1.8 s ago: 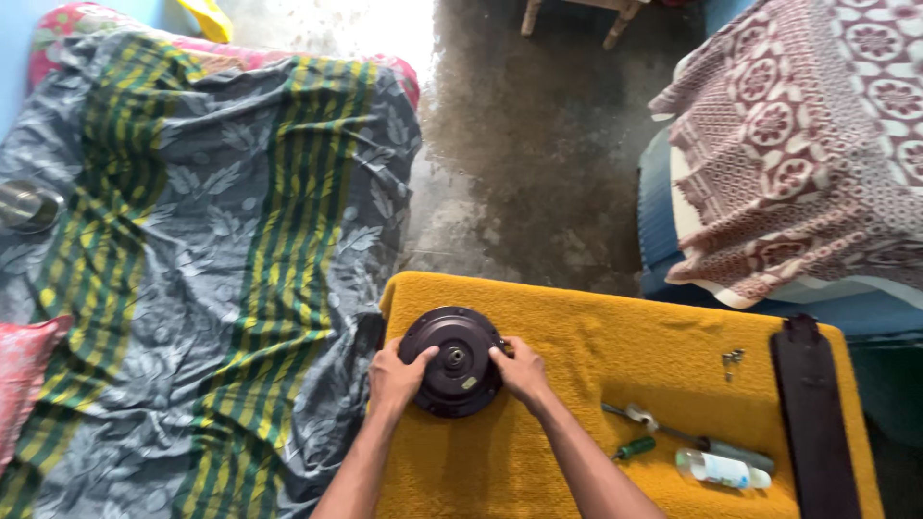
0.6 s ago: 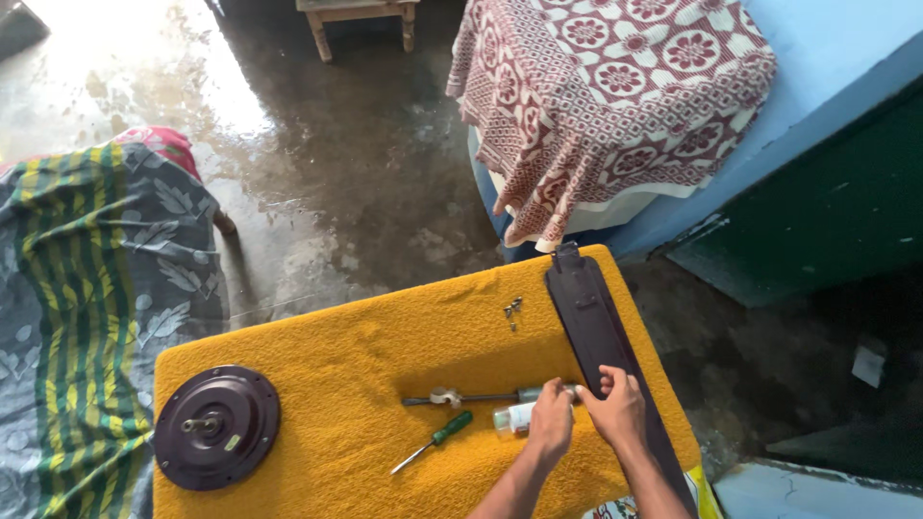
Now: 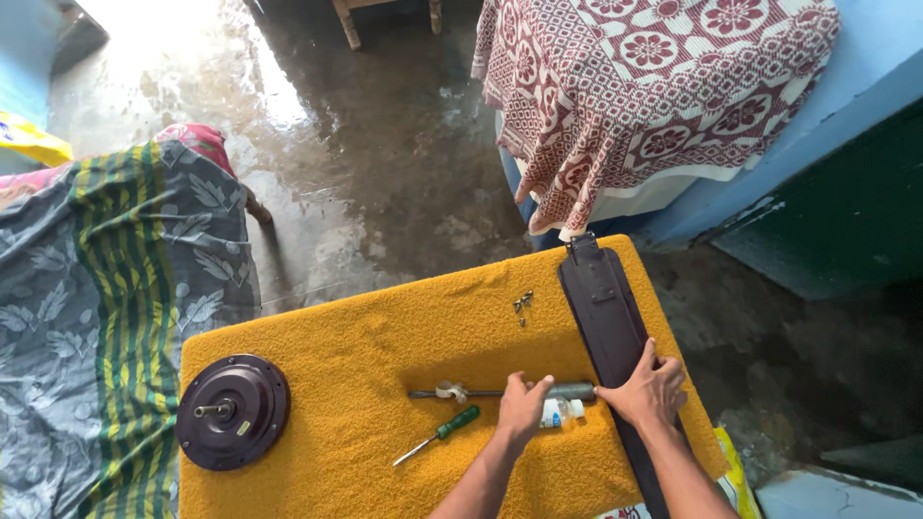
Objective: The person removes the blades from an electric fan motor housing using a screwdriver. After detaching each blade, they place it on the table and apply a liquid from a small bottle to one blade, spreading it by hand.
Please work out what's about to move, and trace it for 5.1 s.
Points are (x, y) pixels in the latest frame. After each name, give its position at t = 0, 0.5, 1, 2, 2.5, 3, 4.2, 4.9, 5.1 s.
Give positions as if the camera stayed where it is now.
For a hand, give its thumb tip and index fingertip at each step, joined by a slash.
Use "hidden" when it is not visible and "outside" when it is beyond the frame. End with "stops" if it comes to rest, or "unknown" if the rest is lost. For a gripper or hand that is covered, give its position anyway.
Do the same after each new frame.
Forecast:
stack of dark purple fan blades: (625, 368) (625, 363) (632, 358) (571, 374) (472, 399) (443, 380) (437, 389) (451, 384) (464, 383)
left hand: (549, 378)/(520, 372) (491, 384)/(470, 379) (454, 397)/(437, 392) (398, 427)/(382, 412) (332, 417)/(287, 408) (325, 439)/(285, 404) (302, 500)/(303, 497) outside/(283, 513) (290, 517)/(286, 507)
right hand: (597, 391)/(653, 339) (600, 392)/(652, 332) (606, 391)/(654, 324) (573, 435)/(576, 340) (481, 444)/(417, 383) (451, 417)/(395, 363) (430, 419)/(409, 358) (446, 429)/(415, 349) (453, 426)/(427, 345)

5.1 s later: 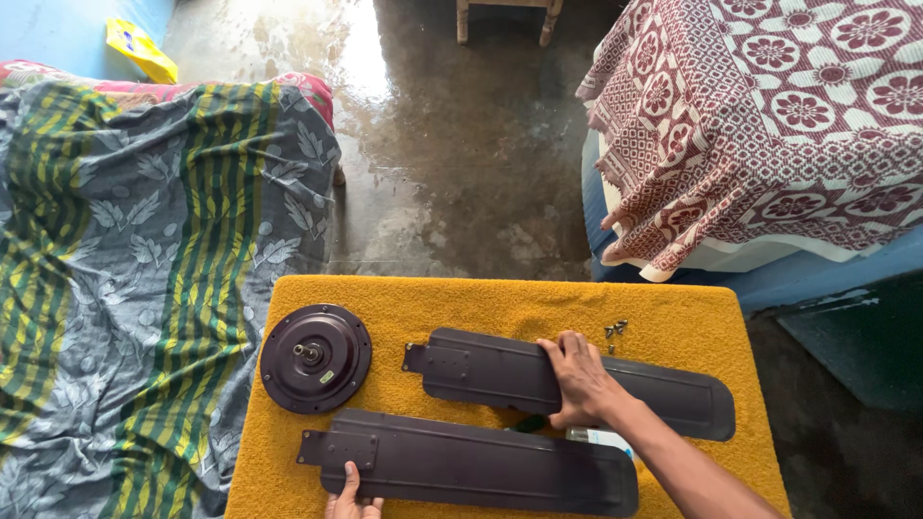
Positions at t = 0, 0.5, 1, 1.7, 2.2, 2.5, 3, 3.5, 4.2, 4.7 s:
dark purple fan blade: (476, 463) (496, 434) (491, 418) (455, 447) (446, 421) (458, 370) (476, 368) stops
stack of dark purple fan blades: (573, 383) (665, 386) (698, 394) stops
small clear plastic bottle with label: (603, 438) (603, 438) (603, 438) (603, 438) (603, 438) (603, 438) (599, 440) (561, 419) (511, 446) (475, 443)
small white bottle cap: (648, 451) (648, 451) (648, 451) (648, 451) (648, 451) (648, 451) (658, 447) (536, 453) (476, 424) (457, 425)
left hand: (351, 465)/(344, 454) (376, 430)/(370, 417) (372, 411)/(370, 397) (313, 435)/(334, 454) (296, 436)/(335, 430) (305, 431)/(337, 423) (383, 437)/(353, 462) (452, 434)/(450, 430) (483, 425)/(462, 444) (448, 411)/(442, 451)
right hand: (555, 422)/(542, 338) (633, 407)/(671, 339) (669, 415)/(731, 371) (597, 380)/(624, 365) (596, 348)/(598, 329) (585, 314)/(587, 297) (581, 455)/(568, 418) (591, 399)/(575, 370) (516, 467)/(510, 428) (478, 460)/(488, 417)

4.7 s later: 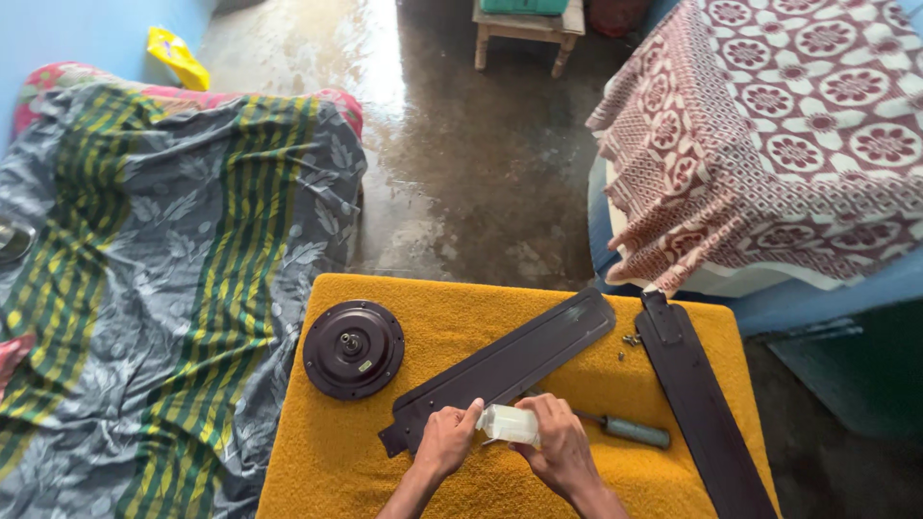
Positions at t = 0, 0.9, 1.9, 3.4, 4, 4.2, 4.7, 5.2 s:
small clear plastic bottle with label: (512, 424) (531, 383) (572, 345) (539, 345) (569, 348) (556, 379) (555, 416) (575, 415)
small white bottle cap: (477, 418) (444, 408) (453, 391) (439, 403) (456, 394) (484, 379) (516, 398) (529, 393)
left hand: (478, 399)/(470, 438) (453, 414)/(445, 400) (454, 394)/(453, 388) (442, 405)/(437, 404) (455, 398)/(449, 395) (485, 383)/(481, 376) (514, 403)/(519, 389) (531, 398)/(523, 392)
right hand: (509, 443)/(519, 404) (534, 401)/(536, 365) (573, 362)/(575, 329) (537, 362)/(541, 337) (559, 366)/(576, 335) (544, 393)/(563, 363) (550, 428)/(551, 387) (565, 426)/(565, 388)

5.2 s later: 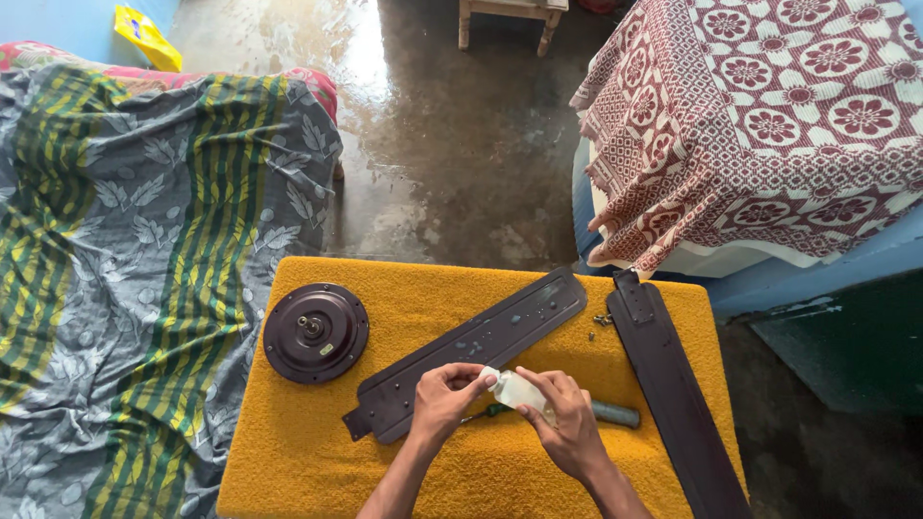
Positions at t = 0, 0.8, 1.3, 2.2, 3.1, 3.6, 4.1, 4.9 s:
small clear plastic bottle with label: (525, 395) (546, 434) (547, 407) stops
small white bottle cap: (489, 375) (512, 404) (515, 397) stops
left hand: (489, 379)/(483, 374) (505, 400)/(498, 382) (427, 398)/(381, 354) (425, 393)/(383, 354) (402, 387)/(384, 355) stops
right hand: (519, 407)/(521, 369) (536, 431)/(531, 423) (504, 344)/(524, 309) (443, 370)/(446, 330) (451, 408)/(456, 375) (454, 407)/(454, 383) (469, 391)/(468, 361) (451, 359)/(464, 317)

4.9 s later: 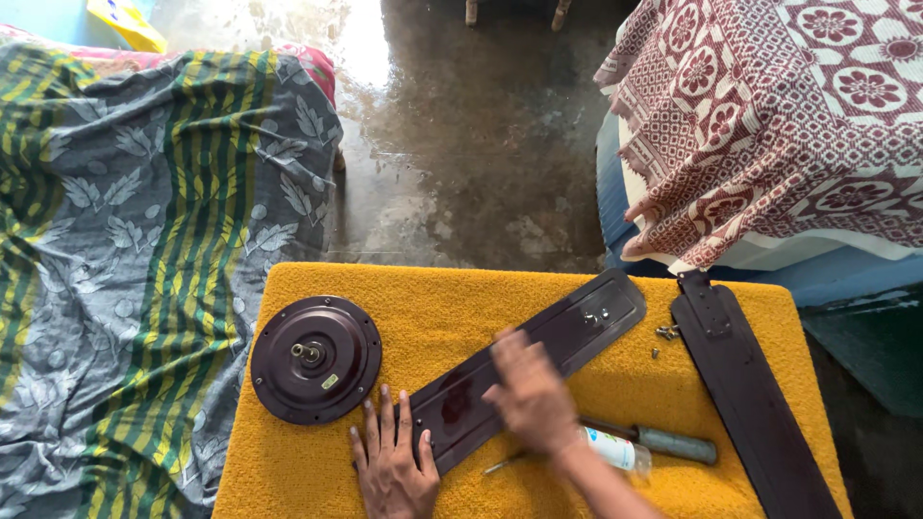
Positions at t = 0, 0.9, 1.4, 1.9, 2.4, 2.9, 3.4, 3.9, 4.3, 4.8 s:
left hand: (424, 433)/(401, 387) (377, 481)/(361, 450) stops
right hand: (486, 393)/(500, 340) (412, 425)/(438, 377) (370, 506)/(378, 434) (395, 501)/(415, 443) outside/(401, 470) outside/(442, 458) (450, 469)/(462, 439) (495, 431)/(509, 388) outside/(402, 483) (450, 443)/(468, 394)

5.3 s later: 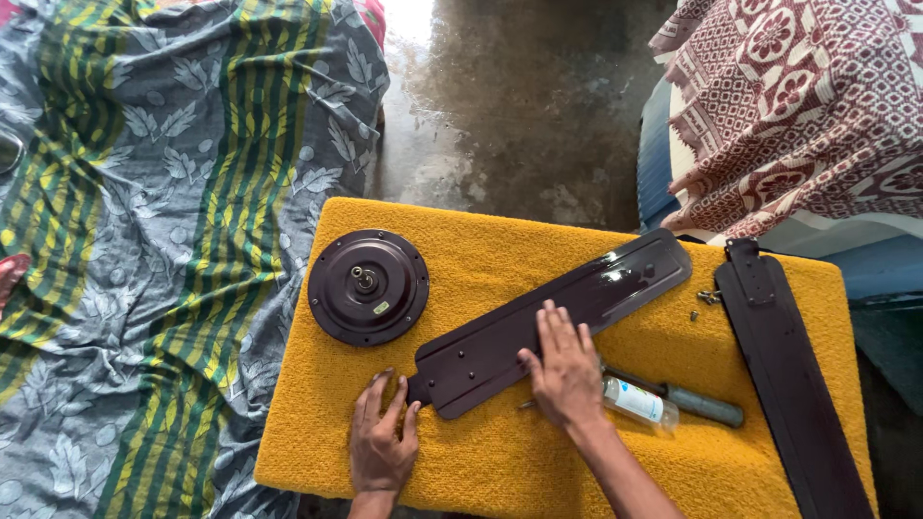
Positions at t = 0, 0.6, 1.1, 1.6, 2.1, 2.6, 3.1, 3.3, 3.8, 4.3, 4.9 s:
left hand: (415, 407)/(401, 383) (416, 405)/(403, 383) (463, 373)/(430, 335) (465, 376)/(433, 337) stops
right hand: (518, 350)/(536, 308) (548, 354)/(566, 310) (566, 360)/(574, 322) (582, 352)/(585, 315) (636, 270)/(654, 240) (621, 274)/(641, 232) (621, 277)/(634, 232) (627, 269)/(653, 228) (558, 392)/(555, 347) (606, 352)/(603, 320) (625, 318)/(636, 287)

